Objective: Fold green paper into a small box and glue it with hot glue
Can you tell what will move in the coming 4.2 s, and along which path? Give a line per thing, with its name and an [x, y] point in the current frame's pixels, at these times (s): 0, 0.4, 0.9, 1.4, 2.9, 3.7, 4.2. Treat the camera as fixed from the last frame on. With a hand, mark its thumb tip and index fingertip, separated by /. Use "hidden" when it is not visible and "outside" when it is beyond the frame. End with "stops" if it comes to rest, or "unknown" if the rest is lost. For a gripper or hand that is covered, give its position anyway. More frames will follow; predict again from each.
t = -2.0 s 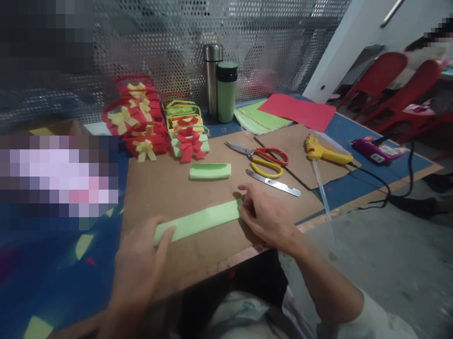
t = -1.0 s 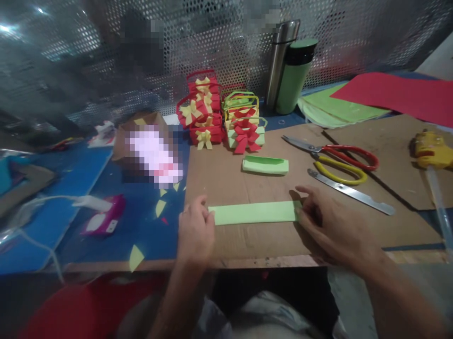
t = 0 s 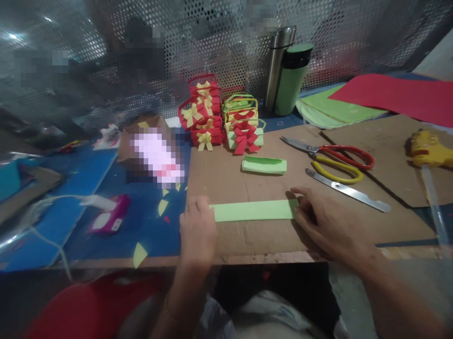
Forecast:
left hand: [205, 210]/[209, 209] [213, 209]/[220, 211] [212, 232]/[231, 213] [218, 229]/[244, 213] [221, 229]/[248, 211] [192, 234]/[211, 213] [207, 230]/[213, 214]
right hand: [297, 207]/[289, 197] [297, 206]/[290, 205] [297, 204]/[290, 208] [283, 214]/[258, 208] [292, 219]/[277, 220] [278, 230]/[266, 225] [273, 228]/[269, 228]

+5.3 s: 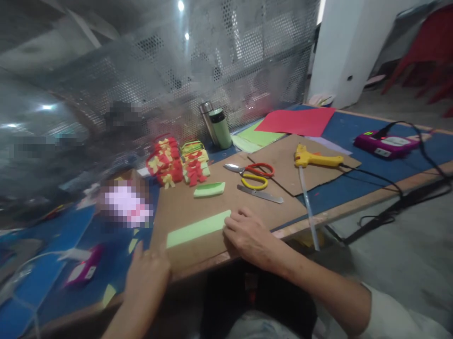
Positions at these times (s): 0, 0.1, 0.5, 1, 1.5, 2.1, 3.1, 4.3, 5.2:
light green paper strip: [201, 228] [203, 225] [199, 228] [195, 243] [195, 243] [192, 242] [197, 243] stops
flat metal knife: [260, 194] [260, 194] [260, 194] [259, 197] [252, 211] [248, 226] [246, 250] [241, 255] [235, 257]
left hand: [151, 261]/[164, 253] [178, 252]/[187, 240] [224, 268]/[221, 229] [208, 245]/[210, 225] [209, 242]/[208, 227] [207, 242]/[208, 226] [208, 247]/[220, 240] [204, 246]/[221, 236] [203, 247]/[221, 235]
right hand: [227, 239]/[231, 242] [226, 238]/[230, 240] [234, 235]/[236, 239] [269, 203]/[269, 205] [266, 218]/[264, 222] [264, 232]/[260, 235] [265, 253]/[241, 244] [257, 255]/[238, 252] [253, 257]/[231, 253]

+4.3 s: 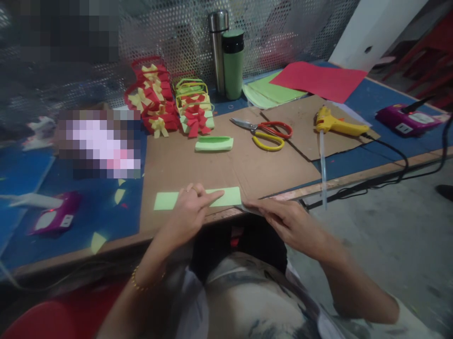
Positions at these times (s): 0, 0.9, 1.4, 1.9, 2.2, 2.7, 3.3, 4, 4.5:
light green paper strip: [198, 199] [198, 198] [198, 199] [199, 199] [199, 198] [200, 199] [200, 200] [215, 200] [217, 199]
flat metal knife: [251, 210] [245, 212] [241, 212] [233, 214] [240, 213] [229, 214] [225, 215] [234, 215] [232, 215]
left hand: [205, 200]/[223, 192] [204, 201]/[223, 191] [201, 202]/[223, 192] [200, 203]/[223, 192] [199, 204]/[222, 191] [199, 202]/[221, 188] [184, 208]/[192, 198] [197, 218]/[195, 199] [189, 207]/[210, 198]
right hand: [265, 211]/[243, 208] [261, 212]/[237, 208] [258, 214]/[234, 211] [253, 215]/[230, 214] [255, 215]/[233, 210] [243, 216]/[221, 212] [245, 219]/[223, 214] [247, 220]/[234, 212] [250, 221]/[231, 211]

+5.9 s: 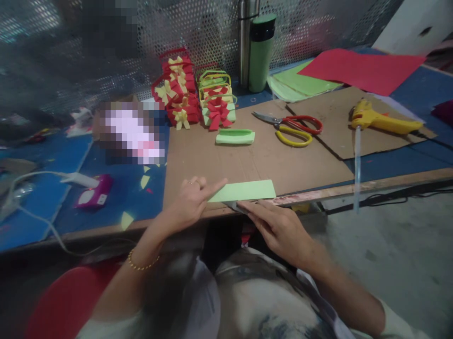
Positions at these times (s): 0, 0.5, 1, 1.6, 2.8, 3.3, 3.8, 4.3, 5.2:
flat metal knife: [241, 208] [238, 208] [234, 209] [230, 211] [220, 215] [217, 214] [214, 216] [268, 194] [302, 155]
left hand: [206, 194]/[225, 181] [207, 196]/[226, 192] [196, 196]/[210, 190] [195, 196]/[210, 191] [191, 197]/[211, 195] [191, 197]/[212, 197] [192, 196]/[212, 197] [199, 200]/[204, 188] [221, 206]/[222, 193]
right hand: [253, 215]/[236, 205] [253, 217]/[235, 206] [247, 215]/[230, 205] [242, 215]/[225, 206] [233, 220]/[217, 209] [227, 220]/[209, 211] [224, 221]/[206, 212] [280, 217]/[267, 200] [264, 206]/[250, 190]

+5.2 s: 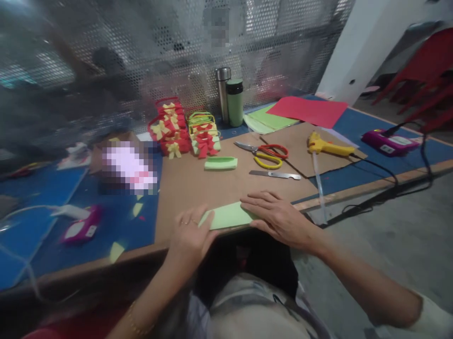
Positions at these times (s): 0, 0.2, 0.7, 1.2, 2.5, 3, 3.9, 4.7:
light green paper strip: [230, 216] [235, 215] [232, 216] [229, 202] [228, 201] [227, 200] [235, 211] [230, 211]
left hand: [213, 228]/[214, 215] [216, 227]/[219, 221] [212, 230]/[217, 224] [169, 201]/[174, 195] [165, 195]/[167, 187] [167, 210]/[168, 201] [229, 228]/[224, 210] [219, 215]/[221, 219]
right hand: [251, 224]/[239, 210] [251, 220]/[240, 206] [252, 221]/[241, 207] [249, 219]/[246, 197] [248, 217]/[245, 196] [246, 217]/[244, 197] [251, 216]/[248, 215] [250, 212]/[248, 217]

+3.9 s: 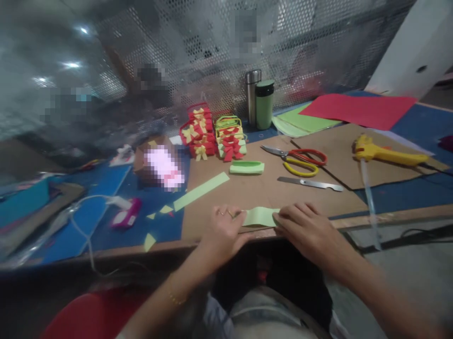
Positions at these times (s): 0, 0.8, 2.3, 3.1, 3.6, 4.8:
light green paper strip: [259, 217] [254, 216] [244, 211] [244, 210] [246, 209] [238, 210]
left hand: [251, 234]/[247, 215] [242, 220]/[244, 224] [251, 210]/[244, 216] [251, 209]/[245, 215] [252, 208]/[247, 214] [228, 209]/[225, 218]
right hand: [277, 224]/[273, 223] [276, 220]/[274, 225] [278, 208]/[280, 211] [279, 209]/[280, 211] [281, 206]/[283, 213] [269, 223]/[267, 228]

